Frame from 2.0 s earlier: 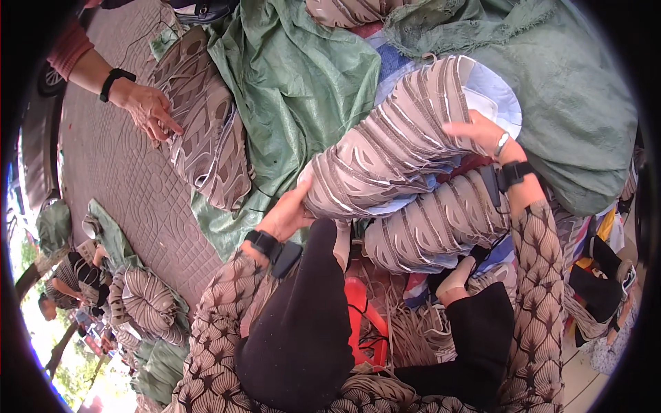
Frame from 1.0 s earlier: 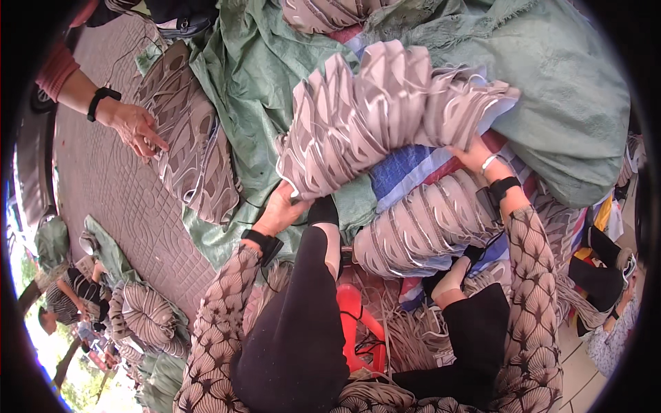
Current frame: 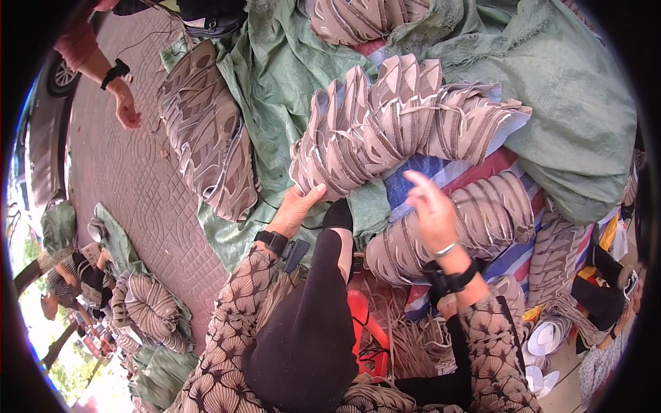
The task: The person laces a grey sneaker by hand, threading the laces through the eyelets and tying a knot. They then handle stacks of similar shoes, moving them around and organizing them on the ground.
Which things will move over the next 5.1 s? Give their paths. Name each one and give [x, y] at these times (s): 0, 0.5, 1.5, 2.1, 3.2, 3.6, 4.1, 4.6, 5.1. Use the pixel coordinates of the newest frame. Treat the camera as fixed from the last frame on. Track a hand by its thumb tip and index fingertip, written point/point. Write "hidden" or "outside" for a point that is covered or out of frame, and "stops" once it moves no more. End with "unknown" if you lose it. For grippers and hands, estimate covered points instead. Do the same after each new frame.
short stack of grey shoe uppers: [491, 129] [491, 129] [491, 129] [491, 129] [491, 129] [491, 125] [518, 165] [526, 171] [542, 169]
right hand: [419, 195]/[414, 177] [348, 193]/[341, 163] [391, 154]/[398, 127] [384, 152]/[386, 127] [475, 147]/[483, 140] [465, 146]/[470, 141] [527, 203]/[527, 202] [535, 212]/[533, 203] [550, 211]/[556, 204]

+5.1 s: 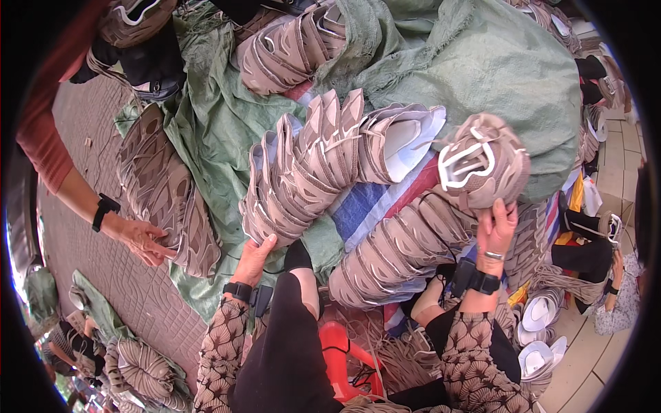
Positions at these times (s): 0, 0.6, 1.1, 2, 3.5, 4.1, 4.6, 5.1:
long stack of grey shoe uppers: [318, 163] [320, 159] [318, 162] [315, 155] [313, 143] [311, 148] [309, 156] [312, 155]
short stack of grey shoe uppers: [483, 165] [521, 155] [489, 156] hidden hidden hidden hidden hidden
left hand: [273, 236]/[275, 227] [275, 235]/[277, 228] [276, 235]/[277, 227] [264, 234]/[266, 229] [254, 229]/[255, 226] [258, 229]/[260, 226] [261, 230]/[264, 226] [267, 231]/[269, 228]
right hand: [499, 202]/[504, 193] [516, 194]/[521, 182] [491, 190]/[494, 177] [439, 90]/[436, 81] [465, 231]/[481, 204] [438, 256]/[452, 219] [418, 278]/[416, 245] [388, 306]/[366, 301]

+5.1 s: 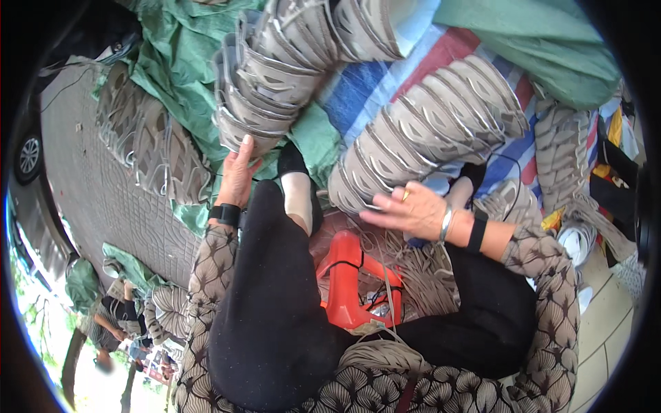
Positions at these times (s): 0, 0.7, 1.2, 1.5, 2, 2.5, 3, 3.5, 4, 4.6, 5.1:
long stack of grey shoe uppers: [289, 46] [295, 53] [293, 50] [290, 51] [292, 48] [293, 51] [294, 47] [303, 47] [303, 48] [291, 51] [290, 53]
short stack of grey shoe uppers: hidden outside outside outside outside outside [443, 16] [446, 17] [447, 15] [432, 7] [432, 7]
left hand: [248, 139]/[256, 136] [258, 138]/[264, 132] [261, 139]/[261, 129] [263, 140]/[264, 129] [259, 143]/[262, 132] [259, 142]/[262, 132] [259, 141]/[263, 132] [262, 138]/[265, 129] [261, 137]/[267, 129] [259, 140]/[263, 130] [257, 142]/[259, 129]
right hand: [399, 215]/[370, 209] [305, 124]/[302, 78] [270, 149]/[271, 102] [334, 5]/outside outside [484, 17]/[502, 11] [414, 52]/[429, 42] [423, 54]/[429, 39] [425, 53]/[439, 30] [277, 157]/[272, 109] [290, 116]/[299, 67]

